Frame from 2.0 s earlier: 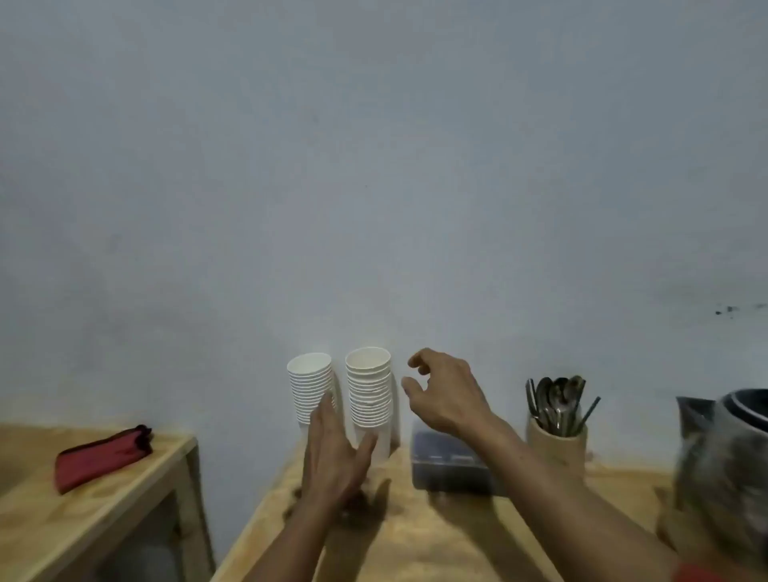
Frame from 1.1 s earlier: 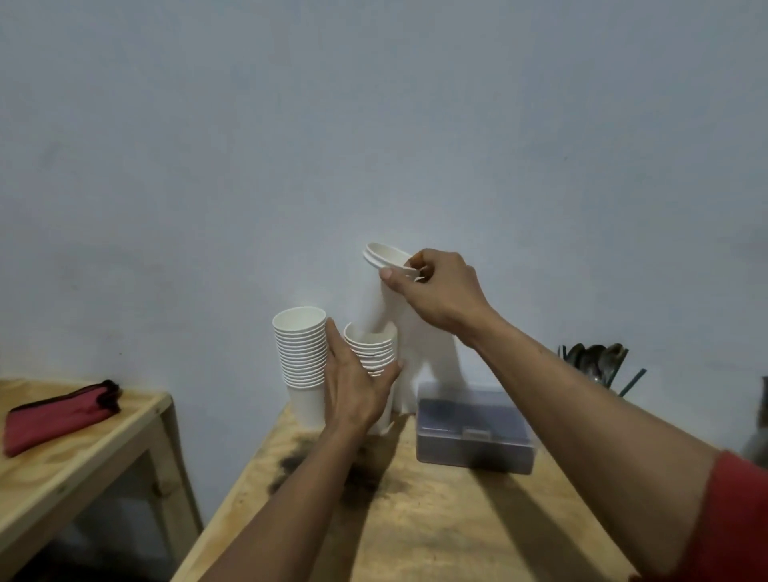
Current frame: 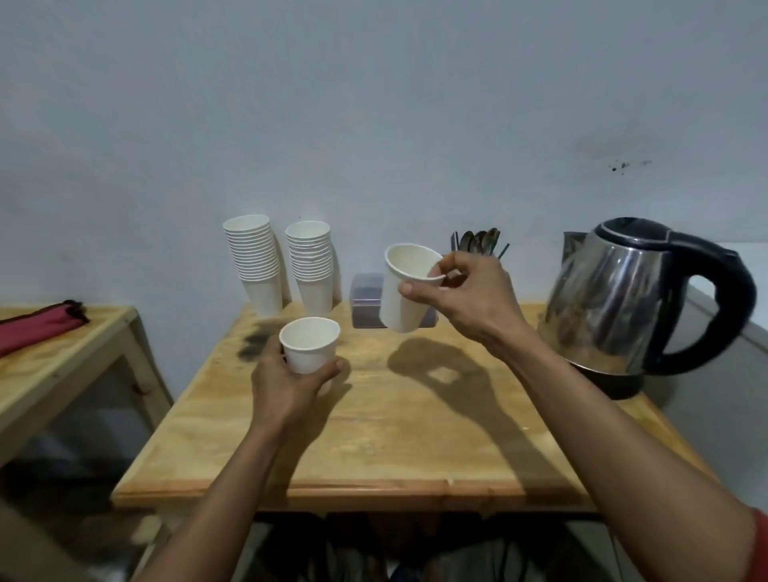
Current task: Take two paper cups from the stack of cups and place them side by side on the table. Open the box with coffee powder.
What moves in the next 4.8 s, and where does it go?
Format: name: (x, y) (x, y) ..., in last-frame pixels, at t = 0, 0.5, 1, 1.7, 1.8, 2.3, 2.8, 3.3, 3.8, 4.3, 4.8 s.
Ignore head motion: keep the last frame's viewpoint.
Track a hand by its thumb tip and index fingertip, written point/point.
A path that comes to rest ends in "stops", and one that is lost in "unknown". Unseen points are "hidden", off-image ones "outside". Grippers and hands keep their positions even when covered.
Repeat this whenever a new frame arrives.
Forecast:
white paper cup: (311, 352) (296, 362) stops
white paper cup: (408, 287) (488, 366) (477, 356) stops
clear plastic coffee box with hinged lid: (382, 301) (382, 301) (382, 301) (382, 301) (382, 301) (394, 292) (393, 293) (388, 293) (391, 302) (391, 316) (388, 323)
left hand: (342, 363)/(300, 333) (326, 366)/(281, 343) (324, 376)/(248, 357) (383, 323)/(350, 285) (386, 320)/(353, 282) (384, 316)/(356, 284) (380, 319)/(355, 283) (388, 300)/(347, 279) (387, 309)/(369, 307) (386, 324)/(368, 325) (381, 328)/(366, 334)
right hand: (401, 288)/(428, 281) (474, 367)/(502, 358) (469, 369)/(507, 326) (389, 318)/(390, 291) (385, 319)/(384, 295) (392, 316)/(388, 296) (391, 319)/(387, 309) (401, 297)/(395, 286) (416, 251)/(391, 239) (411, 247)/(397, 235) (406, 264)/(393, 245)

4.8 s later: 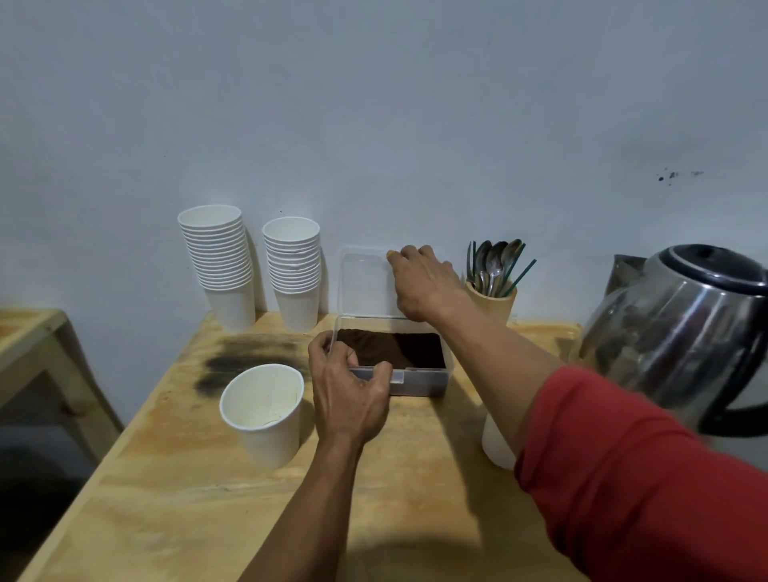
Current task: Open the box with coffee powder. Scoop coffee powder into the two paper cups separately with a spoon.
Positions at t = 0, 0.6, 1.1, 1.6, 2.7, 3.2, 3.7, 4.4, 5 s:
metal spoon: hidden hidden hidden (494, 266) (399, 319) (390, 327) (392, 324) (439, 336) (473, 338)
left hand: (383, 363)/(362, 369) (381, 362)/(364, 369) (387, 364)/(357, 347) (382, 363)/(344, 330) (384, 366)/(334, 328) (386, 365)/(335, 329) (384, 365)/(336, 329) (381, 364)/(333, 328) (382, 366)/(343, 333)
right hand: (413, 279)/(396, 252) (516, 256)/(511, 248) (502, 259)/(495, 254) (490, 273)/(493, 268) (387, 303)/(385, 302) (373, 324)/(373, 314) (378, 327)/(389, 327) (422, 332)/(433, 322) (473, 334)/(472, 335)

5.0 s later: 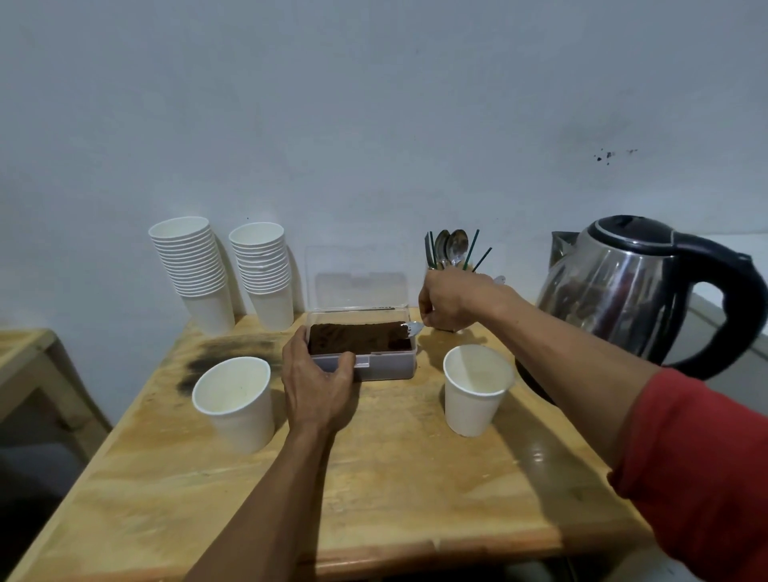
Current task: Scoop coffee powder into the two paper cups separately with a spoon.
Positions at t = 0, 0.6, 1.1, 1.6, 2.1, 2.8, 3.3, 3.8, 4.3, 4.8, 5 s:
metal spoon: (432, 319) (431, 321) (372, 307) (278, 362) (277, 361) (382, 327) (377, 306) (376, 315) (376, 325) (377, 325) (389, 317)
left hand: (347, 352)/(310, 325) (314, 290)/(265, 243) (278, 438)/(217, 381) (280, 418)/(236, 381) (275, 416)/(233, 382) (279, 408)/(181, 371) (369, 347)/(304, 322) (374, 353)/(300, 324) stops
right hand: (431, 316)/(431, 316) (429, 319)/(433, 318) (382, 303)/(383, 306) (292, 355)/(285, 356) (289, 353)/(274, 347) (393, 299)/(380, 299) (385, 279)/(378, 287) (375, 285)/(376, 293) (387, 307)/(381, 296) (381, 315)/(377, 298) (392, 307)/(390, 299)

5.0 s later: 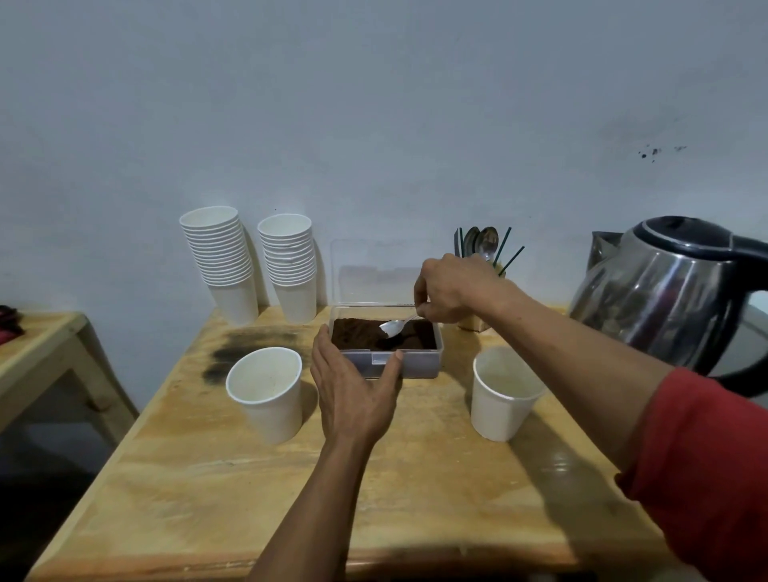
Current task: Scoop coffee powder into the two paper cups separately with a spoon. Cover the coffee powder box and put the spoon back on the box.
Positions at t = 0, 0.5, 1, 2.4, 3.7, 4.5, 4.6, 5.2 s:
white paper cup: (504, 394) (504, 394) (504, 394) (494, 382) (489, 390) stops
clear plastic coffee box with hinged lid: (385, 340) (388, 341) (388, 341) (400, 349) (387, 340) stops
metal spoon: (416, 316) (461, 324) (463, 326) (545, 355) (381, 249) (382, 290) (385, 296) (387, 304)
left hand: (401, 351)/(330, 319) (402, 352)/(332, 319) (404, 352)/(328, 322) (538, 403)/(476, 357) (358, 341)/(324, 325) (357, 337)/(334, 314) (369, 341)/(342, 319) (385, 347)/(336, 321)
right hand: (420, 306)/(419, 297) (474, 318)/(471, 325) (472, 319)/(469, 325) (560, 339)/(549, 342) (399, 253)/(393, 251) (391, 293)/(392, 292) (391, 299)/(392, 297) (393, 304)/(395, 304)

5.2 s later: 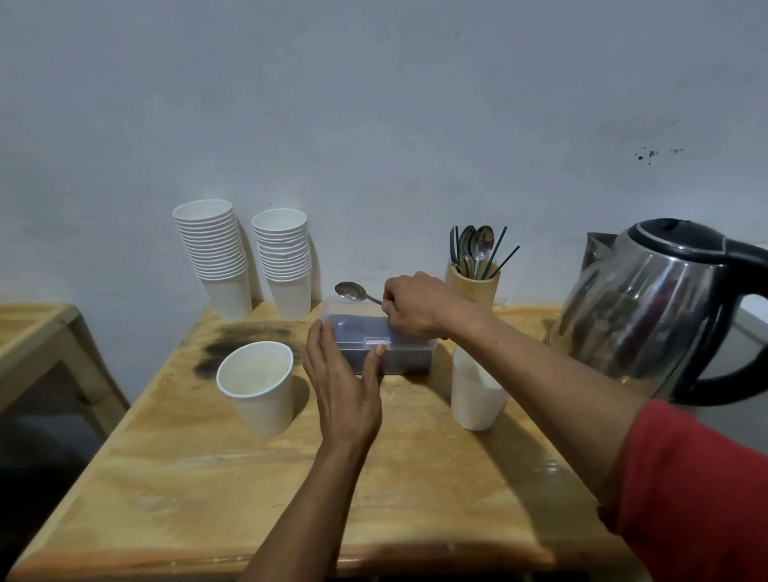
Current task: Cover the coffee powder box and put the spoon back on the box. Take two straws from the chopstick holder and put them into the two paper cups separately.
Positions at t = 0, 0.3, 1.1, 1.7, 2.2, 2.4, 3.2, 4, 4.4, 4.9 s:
clear plastic coffee box with hinged lid: (379, 338) (378, 338) (378, 339) (377, 339) (378, 340) (378, 336) (378, 301) stops
metal spoon: (379, 301) (381, 304) (372, 308) (371, 314) (379, 283) stops
thin green straw: (457, 247) (457, 247) (457, 247) (457, 247) (457, 247) (457, 247) (457, 247) (457, 247) (460, 251) (472, 244)
left hand: (377, 344)/(328, 318) (378, 339)/(316, 318) (380, 338)/(315, 321) (379, 339)/(314, 321) (386, 346)/(332, 316) (379, 340)/(344, 318) (367, 302)/(350, 284) (454, 236)/(449, 208) (458, 222)/(453, 221) (463, 206)/(466, 213)
right hand: (386, 302)/(388, 301) (388, 302)/(389, 304) (378, 311)/(370, 302) (383, 314)/(372, 311) (409, 312)/(414, 295) (410, 352)/(410, 322) (412, 295)/(408, 278) (528, 264)/(516, 249) (518, 248)/(508, 249) (501, 233)/(499, 236)

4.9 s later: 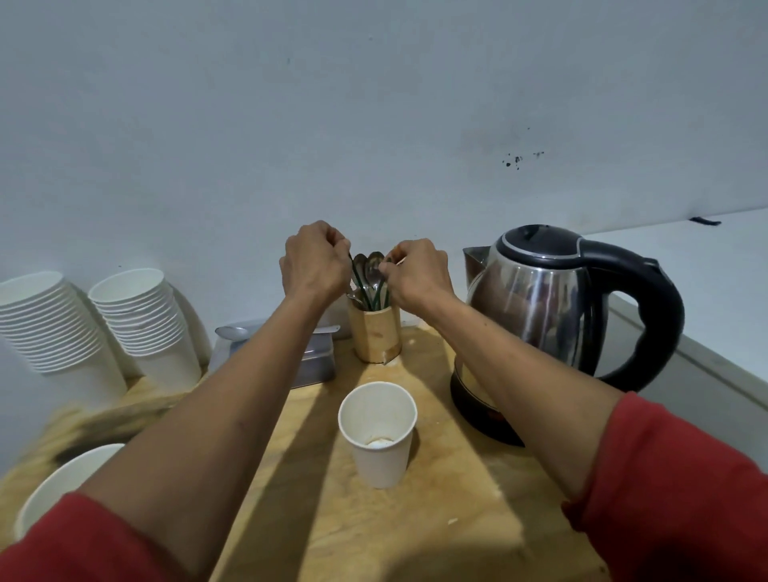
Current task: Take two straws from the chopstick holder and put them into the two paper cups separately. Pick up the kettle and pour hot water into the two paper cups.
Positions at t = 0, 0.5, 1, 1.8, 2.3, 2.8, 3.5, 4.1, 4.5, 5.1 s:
white paper cup: (378, 433) (378, 433) (378, 433) (378, 433) (378, 433) (378, 433) (366, 416) stops
thin green straw: (358, 277) (266, 259) (16, 468) (36, 469) (35, 472) stops
thin green straw: (386, 286) (360, 255) (351, 414) (327, 406) (321, 401) stops
steel electric kettle with black handle: (535, 318) (535, 318) (535, 318) (535, 318) (535, 318) (535, 318) (531, 330) (517, 298) (475, 319) (486, 325)
left hand: (339, 238)/(344, 246) (190, 177)/(199, 180) outside outside outside (387, 490)/(305, 408) (412, 441)/(349, 402) (415, 441)/(350, 396) (406, 439)/(357, 401) (409, 442)/(358, 401)
right hand: (385, 261)/(384, 264) (368, 195)/(365, 201) (317, 330)/(314, 329) (304, 381)/(295, 362) (319, 338)/(301, 308) (539, 245)/(536, 206) (698, 264)/(630, 311) (671, 209)/(631, 253) (522, 159)/(519, 215) (464, 178)/(493, 222)

